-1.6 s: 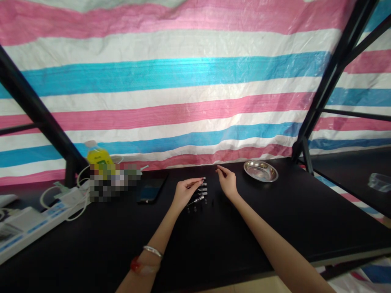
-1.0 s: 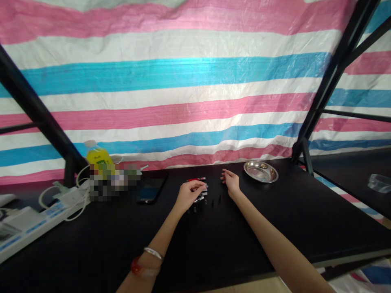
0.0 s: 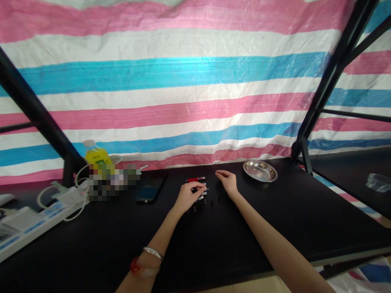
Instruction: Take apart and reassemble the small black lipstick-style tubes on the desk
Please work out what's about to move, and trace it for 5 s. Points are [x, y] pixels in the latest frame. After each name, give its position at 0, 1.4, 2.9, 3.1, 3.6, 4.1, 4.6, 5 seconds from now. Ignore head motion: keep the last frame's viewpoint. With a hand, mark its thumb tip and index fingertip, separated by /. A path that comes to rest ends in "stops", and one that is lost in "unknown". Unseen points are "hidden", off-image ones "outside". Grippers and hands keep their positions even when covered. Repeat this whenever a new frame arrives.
left hand: [205, 187]/[207, 188] [205, 192]/[207, 193] [185, 182]/[188, 178] [186, 182]/[189, 178] [187, 179]/[189, 175] [190, 175]/[188, 171] [194, 176]/[193, 170] [192, 176]/[191, 169]
right hand: [216, 173]/[216, 172] [209, 184]/[208, 181] [215, 168]/[207, 172] [216, 168]/[207, 172] [216, 167]/[206, 172] [212, 168]/[207, 167] [206, 174]/[204, 176] [203, 173]/[203, 178]

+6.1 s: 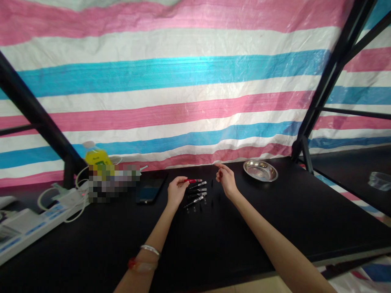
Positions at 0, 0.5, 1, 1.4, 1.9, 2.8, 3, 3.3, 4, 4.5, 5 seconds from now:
left hand: [190, 181]/[188, 180] [192, 184]/[194, 181] [201, 183]/[204, 179] [202, 182]/[204, 180] [191, 179]/[191, 177] [201, 183]/[203, 183] [202, 185]/[205, 184] [203, 188]/[206, 185] [207, 192]/[212, 192] [206, 187]/[211, 187] [210, 188]/[214, 191]
right hand: [219, 168]/[215, 165] [207, 176]/[201, 170] [204, 181]/[198, 173] [206, 181]/[199, 175] [229, 167]/[225, 161] [222, 172]/[223, 172] [220, 173]/[221, 174] [219, 175]/[219, 175] [218, 177]/[218, 174] stops

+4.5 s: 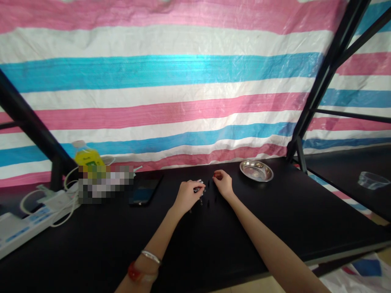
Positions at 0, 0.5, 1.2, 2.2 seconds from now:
left hand: [203, 188]/[207, 188] [206, 189]/[211, 192] [207, 187]/[211, 187] [219, 193]/[220, 185]
right hand: [214, 177]/[214, 174] [214, 179]/[213, 173] [214, 179]/[212, 172] [236, 177]/[230, 178]

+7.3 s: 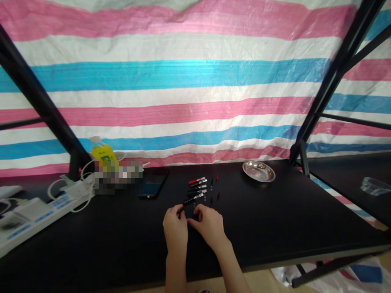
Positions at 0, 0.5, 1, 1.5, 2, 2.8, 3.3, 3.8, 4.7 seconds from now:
black tube with silver end: [194, 199] [194, 199] [194, 199] [194, 199] [194, 199] [185, 203] [182, 192] [206, 195] [208, 196]
small clear cap: hidden hidden [194, 202] [201, 198] [202, 195] [214, 189] [215, 189] [221, 189] [219, 192]
left hand: [181, 211]/[184, 205] [180, 215]/[184, 211] [193, 202]/[192, 198] [194, 201]/[193, 197] [190, 197]/[190, 191] [180, 210]/[179, 205] [181, 198]/[180, 194] [198, 197]/[200, 198] [200, 197]/[201, 199]
right hand: [190, 219]/[194, 216] [196, 216]/[195, 215] [197, 202]/[197, 202] [202, 201]/[199, 200] [205, 196]/[202, 195] [216, 192]/[217, 192] [219, 191]/[219, 190] [225, 191]/[225, 190] [222, 190]/[222, 190]

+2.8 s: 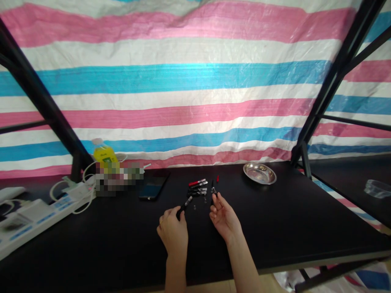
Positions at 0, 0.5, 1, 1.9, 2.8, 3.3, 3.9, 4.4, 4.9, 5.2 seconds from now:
black tube with silver end: [185, 205] [182, 194] [206, 197] [209, 198] [180, 195] [205, 199] [212, 198] [208, 200] [198, 215] [198, 216]
left hand: [180, 212]/[180, 207] [181, 201]/[180, 197] [198, 199]/[200, 200] [200, 200]/[201, 201] [185, 203]/[184, 198] [202, 199]/[203, 199] [198, 200]/[202, 200] [200, 202]/[199, 203] [190, 213]/[190, 215] [187, 214]/[189, 215]
right hand: [217, 194]/[217, 194] [219, 194]/[219, 193] [225, 193]/[226, 192] [223, 193]/[222, 193] [220, 194]/[217, 189] [212, 197]/[214, 187] [224, 193]/[229, 193] [219, 193]/[222, 194] [209, 213]/[206, 214] [209, 213]/[205, 214]

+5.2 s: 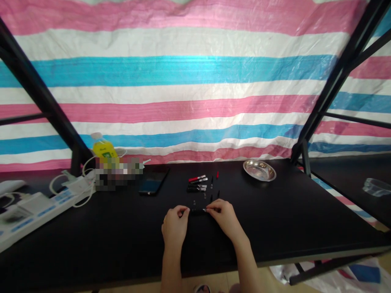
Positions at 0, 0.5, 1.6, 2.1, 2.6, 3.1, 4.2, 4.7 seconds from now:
small clear cap: [194, 203] [194, 203] hidden [195, 198] [199, 192] [201, 192] [203, 193] [205, 193]
left hand: [187, 209]/[188, 210] [182, 204]/[184, 205] [194, 203]/[193, 198] [194, 199]/[195, 197] [200, 195]/[199, 192] [201, 195]/[199, 192] [203, 197]/[202, 194] [204, 197]/[204, 194]
right hand: [209, 209]/[204, 209] [208, 205]/[205, 205] [208, 201]/[206, 194] [209, 197]/[205, 195] [205, 198]/[199, 191] [206, 198]/[201, 192] [209, 198]/[203, 191] [209, 198]/[204, 190]

